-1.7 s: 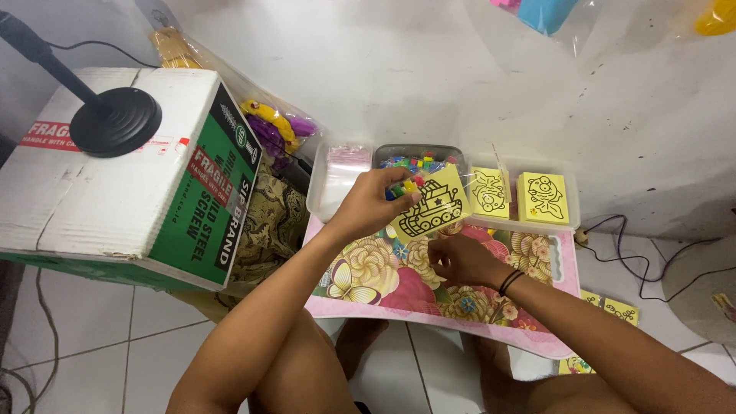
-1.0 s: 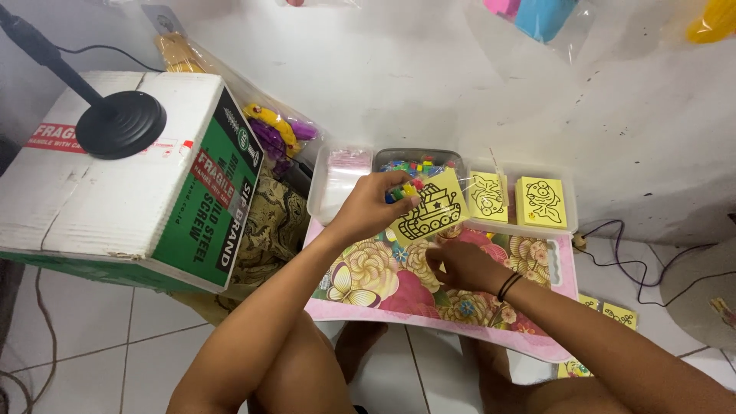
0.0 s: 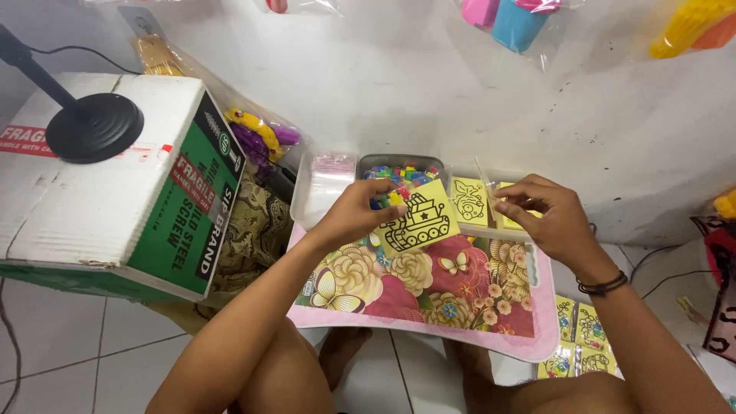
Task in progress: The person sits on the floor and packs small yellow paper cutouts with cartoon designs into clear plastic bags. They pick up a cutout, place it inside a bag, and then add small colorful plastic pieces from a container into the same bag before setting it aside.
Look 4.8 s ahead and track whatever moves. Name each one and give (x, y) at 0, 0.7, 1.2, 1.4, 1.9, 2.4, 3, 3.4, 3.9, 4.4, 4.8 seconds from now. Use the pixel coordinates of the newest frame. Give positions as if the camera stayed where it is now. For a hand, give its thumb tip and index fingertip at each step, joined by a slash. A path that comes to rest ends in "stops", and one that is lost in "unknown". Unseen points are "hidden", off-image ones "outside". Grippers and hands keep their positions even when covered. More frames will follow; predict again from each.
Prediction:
yellow card with tank drawing: (419, 222) (426, 240) (430, 254) (435, 249) (435, 251) (429, 245) stops
clear plastic bag: (492, 195) (498, 210) (497, 224) (498, 229) (488, 236) (483, 223) (486, 228) (485, 232) (483, 230) (480, 237) (479, 239)
small bunch of colorful plastic pieces: (393, 199) (399, 214) (407, 225) stops
left hand: (401, 211)/(403, 201) (409, 227)/(415, 217) (416, 239)/(422, 231) (418, 235)/(422, 225) (430, 253)/(430, 227) (424, 250)/(422, 225) stops
right hand: (499, 206)/(496, 195) (500, 218)/(498, 213) (478, 237)/(481, 228) (464, 245)/(466, 237) (449, 250)/(453, 243) (473, 233)/(473, 224) (465, 239)/(465, 231) (459, 244)/(460, 237) (462, 244)/(460, 237) (457, 249)/(453, 244) (455, 249)/(445, 246)

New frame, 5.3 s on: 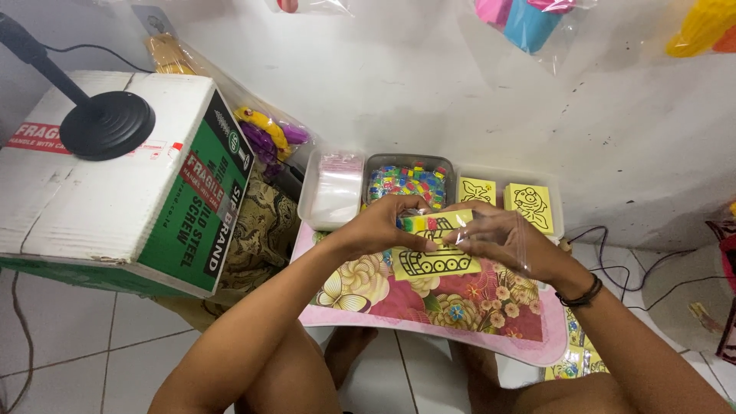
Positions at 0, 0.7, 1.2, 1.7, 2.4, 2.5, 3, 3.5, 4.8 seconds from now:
yellow card with tank drawing: (436, 246) (439, 214) (442, 222) (447, 217) (441, 221) (441, 220) (438, 224) (434, 222) (435, 229)
clear plastic bag: (483, 240) (441, 191) (442, 209) (447, 201) (441, 208) (441, 208) (437, 206) (434, 209) (434, 225)
small bunch of colorful plastic pieces: (419, 223) (417, 221) (421, 240) (427, 234) (418, 238) (418, 238) (416, 241) stops
left hand: (430, 249)/(432, 223) (442, 232)/(431, 206) (415, 212)/(418, 188) (423, 246)/(430, 210) (411, 198)/(412, 187) (412, 198)/(412, 188) (415, 201)/(414, 191) (412, 199)/(412, 188) (417, 208)/(414, 193)
right hand: (462, 242)/(450, 241) (467, 219)/(497, 151) (472, 225)/(483, 159) (475, 217)/(485, 160) (470, 222)/(482, 159) (470, 220)/(483, 157) (463, 225)/(473, 169) (466, 221)/(480, 160) (468, 220)/(487, 151)

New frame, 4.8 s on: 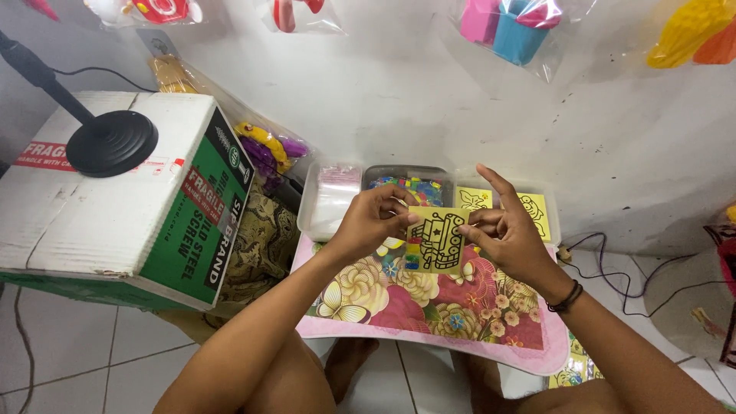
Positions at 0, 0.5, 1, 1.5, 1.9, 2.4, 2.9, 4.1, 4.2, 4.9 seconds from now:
yellow card with tank drawing: (436, 239) (441, 237) (443, 234) (438, 240) (440, 249) (446, 254) (450, 240) stops
clear plastic bag: (435, 236) (440, 236) (441, 233) (437, 240) (439, 249) (445, 254) (449, 240) stops
small bunch of colorful plastic pieces: (412, 254) (418, 252) (419, 246) (416, 250) (416, 263) (424, 272) (427, 257) (433, 253) stops
left hand: (418, 219)/(415, 204) (415, 211)/(409, 179) (415, 212)/(418, 204) (412, 218)/(415, 216) (411, 217)/(413, 216) (419, 238)/(418, 230) (424, 265)/(413, 264) (418, 256)/(422, 256) stops
right hand: (468, 230)/(486, 164) (471, 229)/(478, 174) (471, 229)/(464, 201) (472, 228)/(464, 222) (475, 226)/(464, 227) (477, 227)/(466, 227) (484, 212)/(474, 215) (487, 208)/(481, 212) stops

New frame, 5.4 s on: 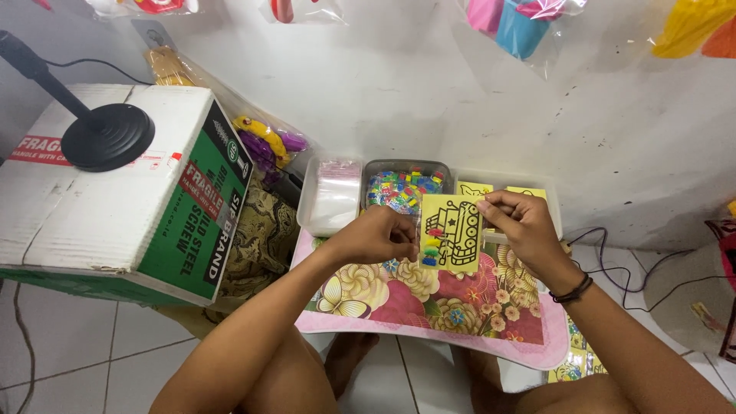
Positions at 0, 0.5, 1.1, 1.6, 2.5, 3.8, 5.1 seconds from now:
yellow card with tank drawing: (450, 232) (451, 232) (452, 229) (450, 231) (442, 237) (447, 250) outside
clear plastic bag: (447, 232) (449, 232) (450, 229) (448, 231) (440, 237) (445, 251) outside
small bunch of colorful plastic pieces: (431, 248) (433, 248) (433, 244) (431, 247) (420, 254) (428, 267) outside
left hand: (412, 254)/(414, 254) (414, 254)/(414, 254) (408, 249)/(412, 250) (419, 248)/(411, 250) (414, 208)/(417, 187) (419, 215)/(421, 209) (378, 285)/(379, 277)
right hand: (484, 203)/(475, 207) (483, 201)/(478, 207) (487, 204)/(481, 210) (485, 205)/(477, 212) (479, 207)/(463, 215) (468, 238)/(462, 199) outside

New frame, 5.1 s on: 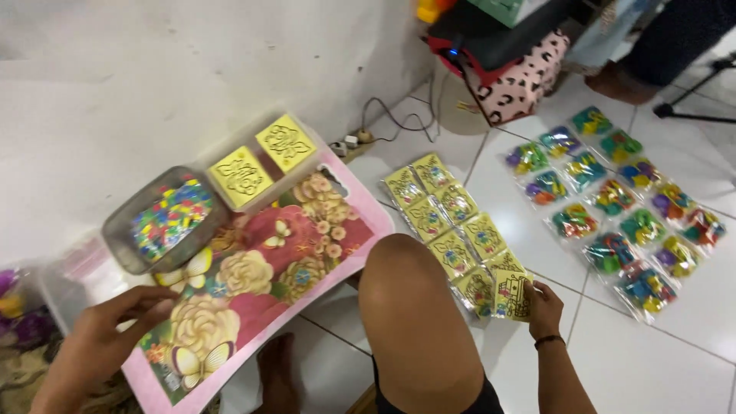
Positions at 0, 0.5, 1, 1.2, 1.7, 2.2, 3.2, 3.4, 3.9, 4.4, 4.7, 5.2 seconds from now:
yellow card with tank drawing: (512, 296) (508, 306) (503, 309) (488, 318) (477, 317) (474, 316) (479, 323) (484, 325) hidden hidden hidden hidden
clear plastic bag: (511, 296) (508, 306) (503, 309) (488, 319) (476, 318) (474, 317) (479, 324) (484, 327) hidden hidden hidden hidden
small bunch of colorful plastic pieces: (504, 304) hidden hidden hidden hidden hidden hidden (488, 344) hidden hidden hidden hidden
left hand: (165, 313)/(169, 302) (163, 312)/(168, 302) (161, 308)/(166, 299) (162, 309)/(168, 296) (163, 308)/(168, 297) (162, 311)/(169, 296) (160, 296)/(170, 288) (149, 282)/(153, 269) (81, 252)/(88, 246) (111, 271)/(116, 263) (119, 270)/(125, 262) (125, 275)/(132, 271)
right hand: (527, 284)/(528, 282) (521, 294)/(528, 298) (511, 295)/(520, 298) (489, 306)/(496, 310) (476, 305)/(489, 296) (455, 315)/(464, 300) (458, 313)/(474, 290) (473, 271)/(480, 247) (290, 181)/(286, 162) (281, 170)/(273, 171) (291, 185)/(273, 173) (285, 182)/(279, 175)

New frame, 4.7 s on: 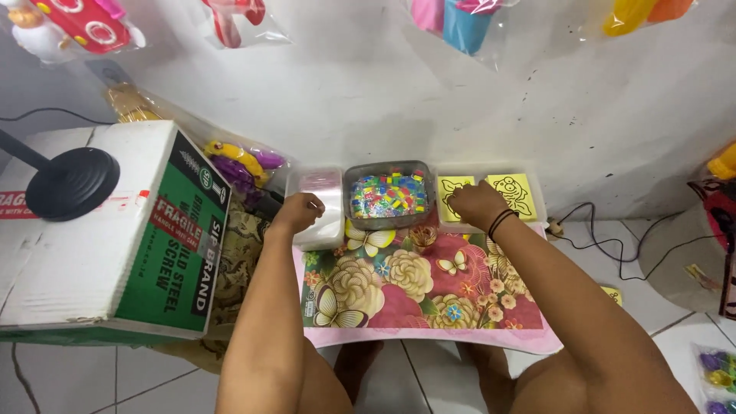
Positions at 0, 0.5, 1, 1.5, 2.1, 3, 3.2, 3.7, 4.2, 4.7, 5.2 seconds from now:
yellow card with fish drawing: (455, 198) (455, 198) (458, 194) (445, 169) (427, 232) (427, 222) (427, 227) (440, 207) (452, 197) (461, 189) (462, 192)
clear plastic bag: (321, 207) (321, 207) (322, 204) (323, 204) (418, 233) (413, 236) (412, 240) (398, 250) (391, 225) (400, 223) (402, 220)
left hand: (318, 214)/(322, 209) (323, 220)/(324, 219) (323, 229)/(326, 224) (323, 203)/(325, 200) (404, 218)/(418, 219) (418, 218)/(411, 200) (418, 213)/(416, 206) (406, 212)/(397, 214) (387, 206)/(386, 213) (388, 214)/(390, 217) (392, 220)/(389, 225)
right hand: (467, 220)/(458, 201) (465, 214)/(463, 206) (469, 180)/(460, 175) (487, 181)/(458, 165) (463, 186)/(434, 218) (444, 214)/(442, 217) (439, 217)/(438, 220) (442, 209)/(448, 199) (455, 210)/(489, 152) (476, 177)/(483, 158) (471, 194)/(488, 164)

